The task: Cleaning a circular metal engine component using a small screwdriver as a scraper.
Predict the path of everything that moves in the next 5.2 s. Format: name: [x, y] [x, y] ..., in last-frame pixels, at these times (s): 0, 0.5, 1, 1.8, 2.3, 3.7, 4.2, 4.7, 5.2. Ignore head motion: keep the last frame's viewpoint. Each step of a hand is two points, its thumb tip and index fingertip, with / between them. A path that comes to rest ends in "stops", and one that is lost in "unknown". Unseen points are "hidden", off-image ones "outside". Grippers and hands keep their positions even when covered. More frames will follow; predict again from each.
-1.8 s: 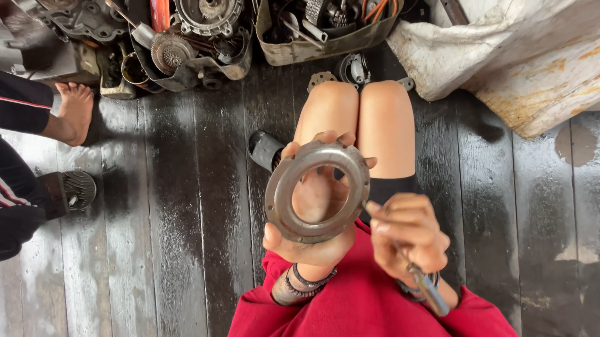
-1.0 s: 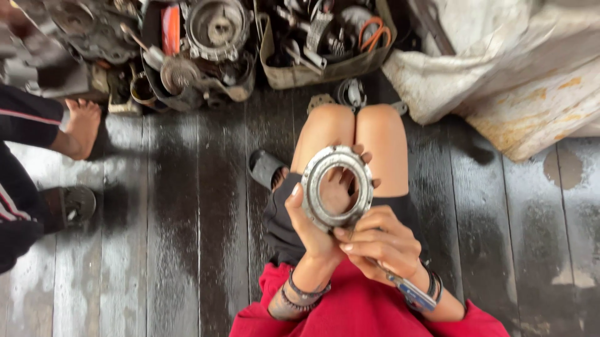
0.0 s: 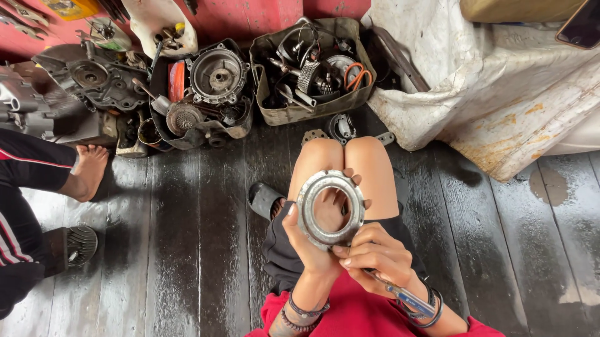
circular metal ring plate: [330, 210] [334, 210] [327, 211] [331, 219] [310, 220] [277, 229] [270, 214] [235, 228] [217, 217]
small blue-handled screwdriver: [390, 286] [388, 287] [386, 292] [386, 301] [385, 299] [455, 245] [397, 166] [360, 157] [340, 153]
left hand: [295, 204]/[337, 173] [296, 207]/[336, 172] [292, 210]/[330, 172] [295, 230]/[325, 178] [275, 235]/[301, 177] [238, 240]/[278, 190] [227, 231]/[256, 171] [203, 247]/[218, 192] [182, 250]/[199, 188]
right hand: [344, 261]/[347, 261] [342, 260]/[345, 260] [340, 267]/[342, 266] [340, 277]/[339, 272] [337, 276]/[338, 275] [427, 247]/[433, 231] [373, 170]/[363, 178] [317, 178]/[319, 183] [328, 148]/[324, 148]

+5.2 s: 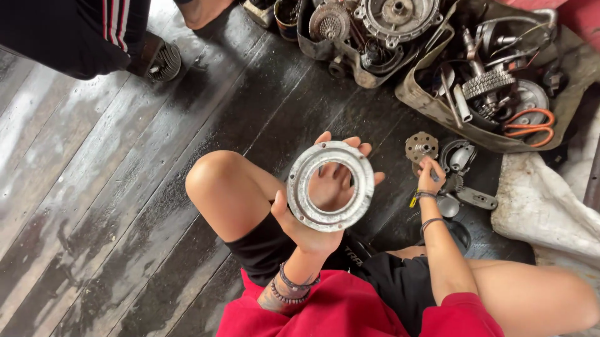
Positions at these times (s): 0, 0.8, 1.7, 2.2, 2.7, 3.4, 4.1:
circular metal ring plate: [330, 185] [340, 201] [321, 176] [327, 180] [332, 195] [447, 250] [447, 255]
small blue-handled screwdriver: [434, 174] [440, 154] hidden hidden hidden hidden hidden
yellow-handled wire brush: [414, 198] [414, 198] [414, 198] [419, 189] [445, 182] hidden outside
left hand: [282, 194]/[329, 138] [301, 216]/[353, 151] [278, 174]/[320, 130] [292, 171]/[330, 130] [300, 196]/[335, 144] [408, 249]/[473, 176] [409, 257]/[460, 197]
right hand: [427, 161]/[423, 157] [430, 148]/[430, 148] [428, 175]/[431, 170] [417, 180]/[417, 182] [443, 183]/[449, 174] outside [503, 310]/[477, 295]

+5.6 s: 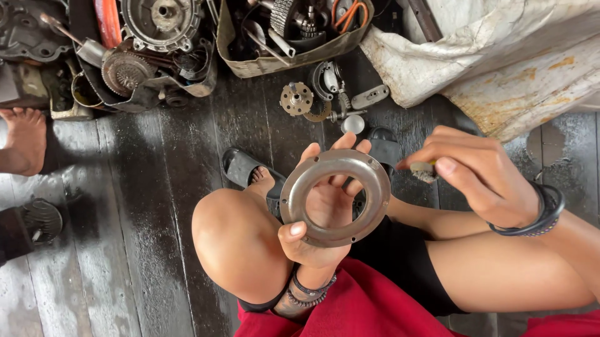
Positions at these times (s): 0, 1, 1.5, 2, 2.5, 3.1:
circular metal ring plate: [335, 198] [377, 194] [398, 168] [394, 166] [404, 172] [439, 187]
yellow-handled wire brush: [427, 170] [506, 181] [586, 188] [538, 139] [517, 154] [519, 117]
left hand: [304, 223]/[315, 147] [345, 215]/[370, 146] [346, 183]/[386, 96] [336, 162]/[380, 95] [353, 172]/[394, 103] [386, 219]/[440, 122]
right hand: [439, 160]/[405, 165] [432, 202]/[452, 189] [490, 197]/[502, 183] [429, 207]/[456, 182] [425, 233]/[460, 214] [478, 138]/[503, 92]

